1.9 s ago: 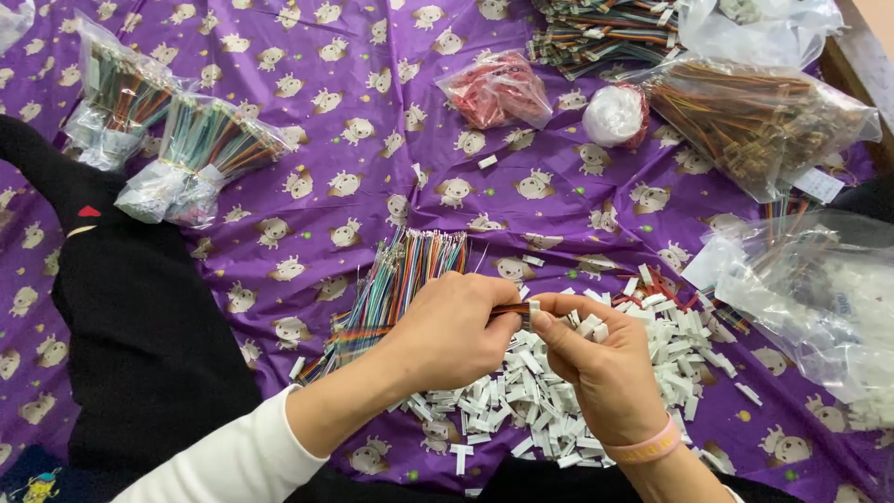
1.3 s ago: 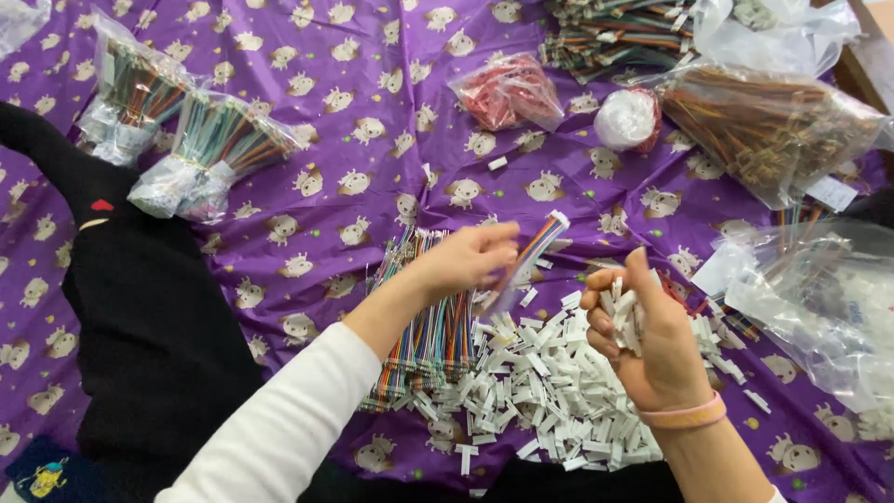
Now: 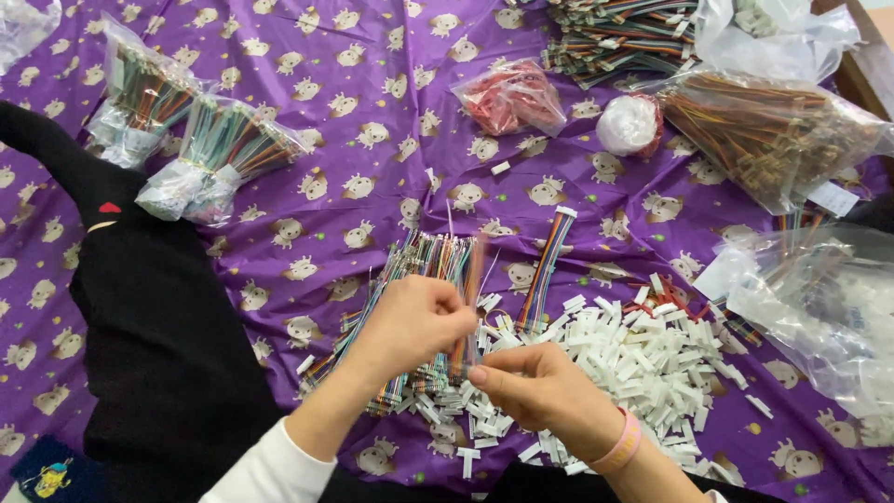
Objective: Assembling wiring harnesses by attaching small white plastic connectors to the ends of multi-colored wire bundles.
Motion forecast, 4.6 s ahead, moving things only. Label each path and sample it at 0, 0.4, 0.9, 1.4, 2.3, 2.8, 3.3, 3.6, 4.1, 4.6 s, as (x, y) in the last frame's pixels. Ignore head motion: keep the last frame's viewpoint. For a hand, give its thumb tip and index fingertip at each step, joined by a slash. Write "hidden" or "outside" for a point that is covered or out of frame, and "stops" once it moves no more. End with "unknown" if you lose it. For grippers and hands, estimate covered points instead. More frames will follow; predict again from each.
multi-colored wire bundle: (468, 307) (515, 255) (475, 256) (461, 275) (493, 369) (491, 380) (477, 377) (477, 386) (444, 314) (456, 359)
handful of white plastic connectors: hidden hidden hidden hidden hidden hidden hidden hidden (568, 324) (569, 358)
left hand: (468, 318)/(458, 338) (512, 336)/(524, 333) (490, 267)/(513, 271) (447, 192)/(475, 195) (563, 338)/(573, 334) (568, 347)/(575, 349) (562, 341)/(560, 351) (572, 335)/(570, 354) (524, 317)/(529, 332) (529, 346)/(537, 359)
right hand: (467, 372)/(512, 401) (496, 355)/(499, 380) (497, 360)/(522, 392) (478, 381)/(491, 400) (573, 309)/(553, 303) (566, 313)/(547, 321) (562, 315)/(542, 310) (564, 303)/(546, 311) (575, 305)/(532, 282) (541, 310)/(535, 307)

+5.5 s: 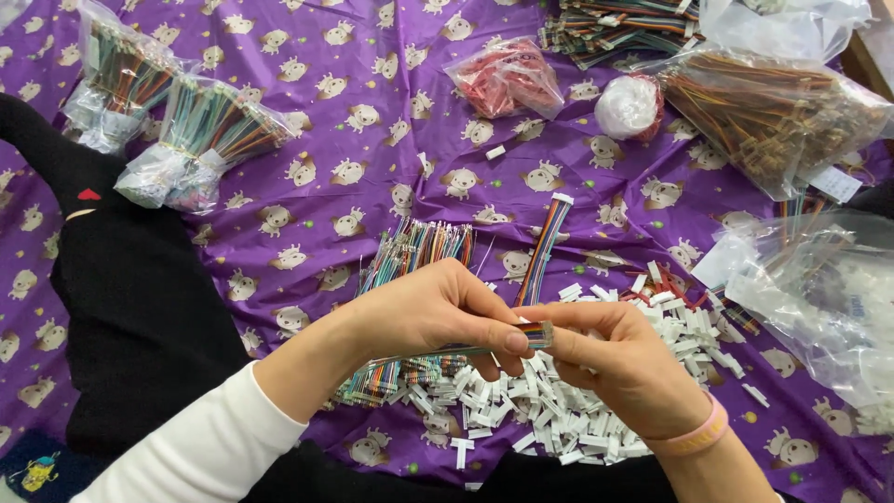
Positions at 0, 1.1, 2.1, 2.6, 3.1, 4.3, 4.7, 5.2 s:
multi-colored wire bundle: (450, 351) (447, 338) (451, 322) (455, 331) (451, 336) (447, 286) (449, 275) (441, 286)
handful of white plastic connectors: hidden (595, 332) (597, 323) (602, 325) (603, 325) (601, 290) (597, 275) (588, 273)
small white plastic connector: (548, 334) (538, 321) (541, 309) (545, 312) (547, 317) (550, 264) (545, 256) (538, 264)
left hand: (525, 346)/(529, 357) (515, 341)/(507, 351) (520, 298)/(514, 330) (519, 300)/(482, 331) (526, 296)/(475, 324) (525, 249)/(517, 270) (516, 244)/(524, 266) (518, 253)/(504, 282)
right hand: (541, 333)/(513, 320) (544, 320)/(530, 309) (542, 314)/(535, 302) (545, 314)/(533, 304) (546, 318)/(537, 310) (550, 267)/(544, 253) (544, 257)/(542, 243) (536, 266)/(537, 252)

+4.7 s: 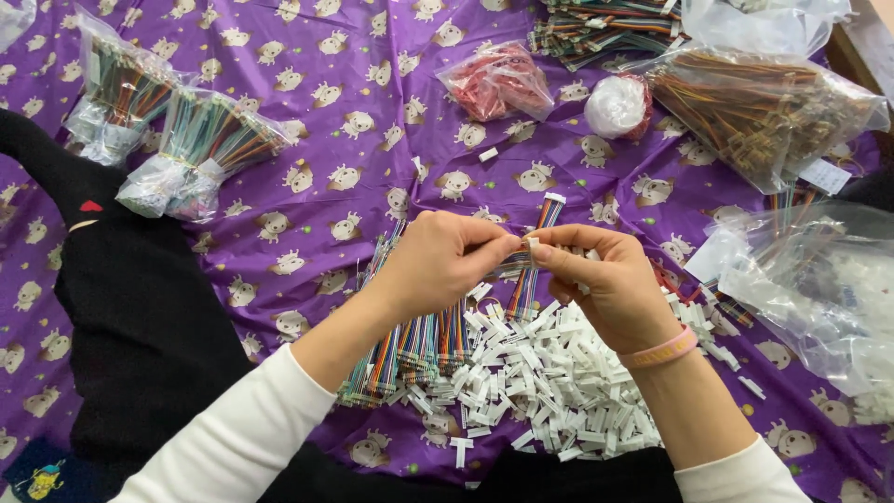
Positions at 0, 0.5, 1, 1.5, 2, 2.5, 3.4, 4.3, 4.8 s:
multi-colored wire bundle: (440, 272) (431, 282) (430, 280) (428, 276) (429, 273) (425, 275) (427, 281) (436, 287) (544, 232)
handful of white plastic connectors: (584, 268) (575, 267) (576, 272) (575, 274) (572, 273) (575, 275) (570, 284) (581, 274) (625, 271)
small white plastic connector: (534, 251) (526, 258) (525, 262) (522, 266) (523, 265) (526, 264) (524, 266) (533, 264) (569, 179)
left hand: (504, 240)/(512, 261) (505, 248)/(493, 277) (504, 253)/(489, 284) (491, 269)/(501, 275) (497, 271)/(506, 289) (502, 266)/(503, 288) (498, 267)/(487, 283) (513, 269)/(516, 284) (433, 279)/(412, 285)
right hand: (532, 252)/(530, 239) (524, 261)/(525, 248) (524, 268)/(523, 255) (523, 268)/(520, 255) (523, 268)/(522, 253) (522, 270)/(520, 251) (522, 273)/(524, 256) (529, 272)/(531, 253) (606, 215)/(593, 215)

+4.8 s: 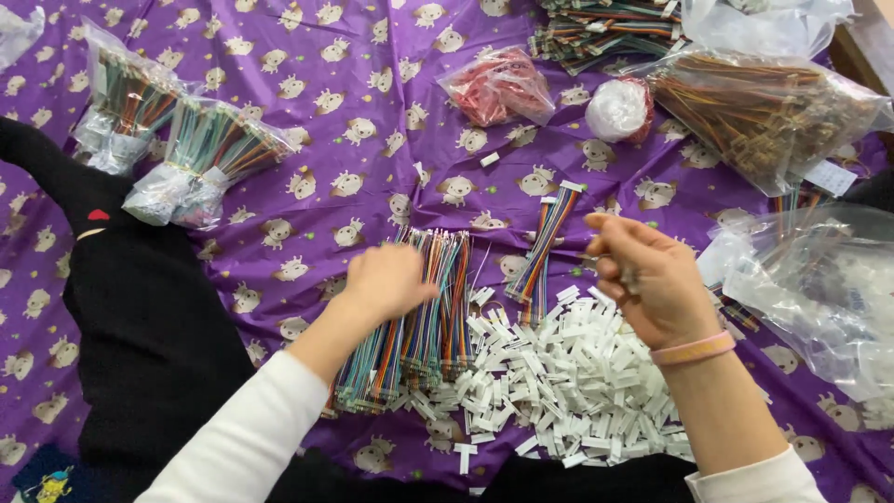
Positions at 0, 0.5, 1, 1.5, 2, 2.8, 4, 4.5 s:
multi-colored wire bundle: hidden (456, 300) (482, 222) (494, 202) (467, 214) (486, 336) (446, 289) (447, 316)
handful of white plastic connectors: (626, 275) hidden hidden hidden hidden hidden (568, 292) (577, 323)
left hand: (434, 284)/(413, 290) (456, 273)/(446, 286) (500, 275)/(516, 285) (508, 284)/(526, 281) (484, 224)/(500, 235) (553, 289)/(571, 282) (515, 268)/(524, 271) (513, 309)/(523, 310)
right hand: (606, 219)/(593, 220) (463, 341)/(470, 366) (492, 306)/(495, 333) (505, 306)/(506, 319) (484, 318)/(488, 335) (565, 258)/(538, 260) (559, 269)/(534, 249) (532, 292)/(525, 270)

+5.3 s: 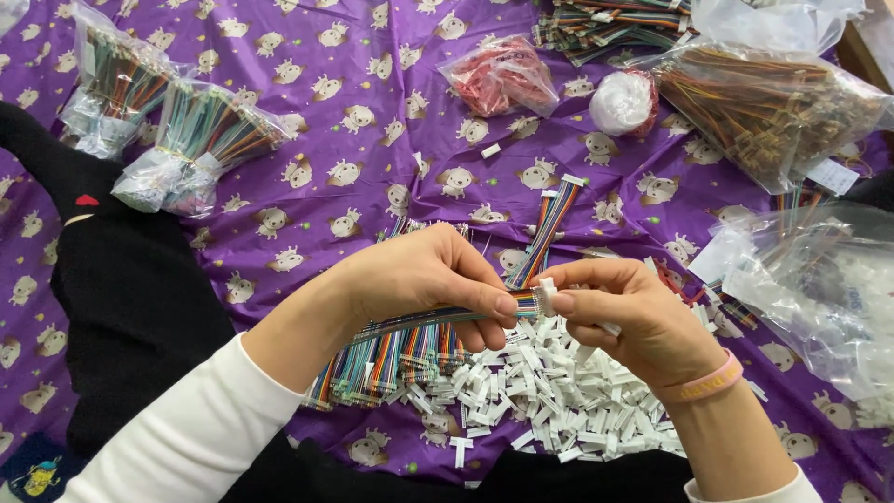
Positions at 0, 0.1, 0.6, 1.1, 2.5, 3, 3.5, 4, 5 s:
multi-colored wire bundle: (444, 313) (446, 312) (446, 312) (445, 309) (440, 313) (445, 303) (439, 299) (446, 308) (428, 289)
handful of white plastic connectors: (606, 326) (607, 326) (605, 327) (600, 322) (594, 293) (597, 292) (586, 298) stops
left hand: (513, 316)/(517, 321) (512, 313)/(516, 321) (510, 316)/(515, 320) (509, 312)/(510, 320) (504, 311)/(502, 324) (517, 298)/(504, 320) (514, 294)/(495, 323) (519, 274)/(499, 313) (520, 286)/(504, 317)
right hand: (552, 306)/(538, 285) (551, 304)/(537, 284) (550, 304)/(536, 279) (550, 306)/(537, 283) (542, 298)/(534, 282) (543, 292)/(539, 284) (529, 291)/(527, 288) (539, 292)/(530, 279) (526, 293)/(525, 285)

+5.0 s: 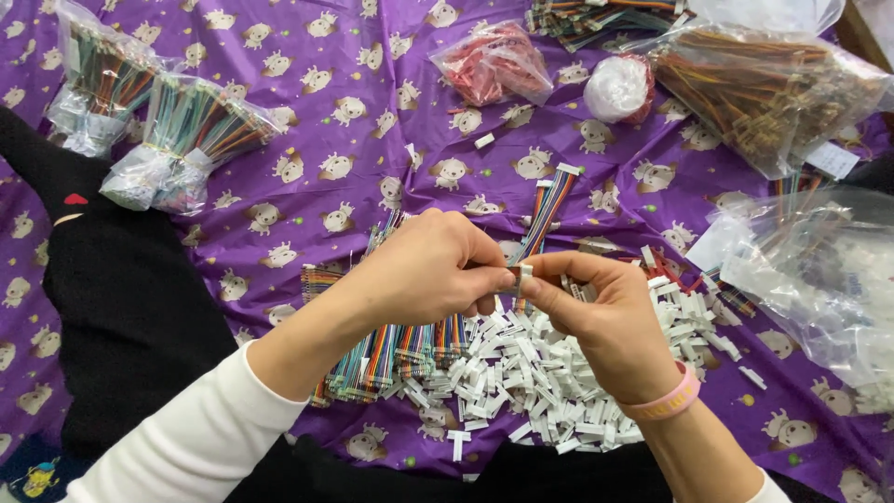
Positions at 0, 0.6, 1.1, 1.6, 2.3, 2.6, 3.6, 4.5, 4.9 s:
multi-colored wire bundle: (416, 281) (422, 277) (457, 244) (554, 216) stops
multi-colored wire bundle: hidden hidden hidden hidden (457, 288) (497, 221) (461, 227) (486, 343) (477, 336)
small white plastic connector: (525, 278) (529, 269) (545, 231) (582, 163) stops
left hand: (512, 276)/(496, 309) (504, 265)/(497, 287) (468, 248)/(470, 263) (580, 289)/(577, 299) (454, 319)/(446, 334) (487, 303)/(494, 279) (468, 206)/(492, 209) (553, 295)/(564, 308) (550, 292)/(562, 295)
right hand: (518, 284)/(518, 276) (530, 275)/(529, 261) (606, 219)/(606, 206) (589, 217)/(559, 225) (478, 308)/(485, 344) (492, 309)/(521, 347) (478, 330)/(532, 353) (558, 271)/(544, 264) (559, 264)/(544, 264)

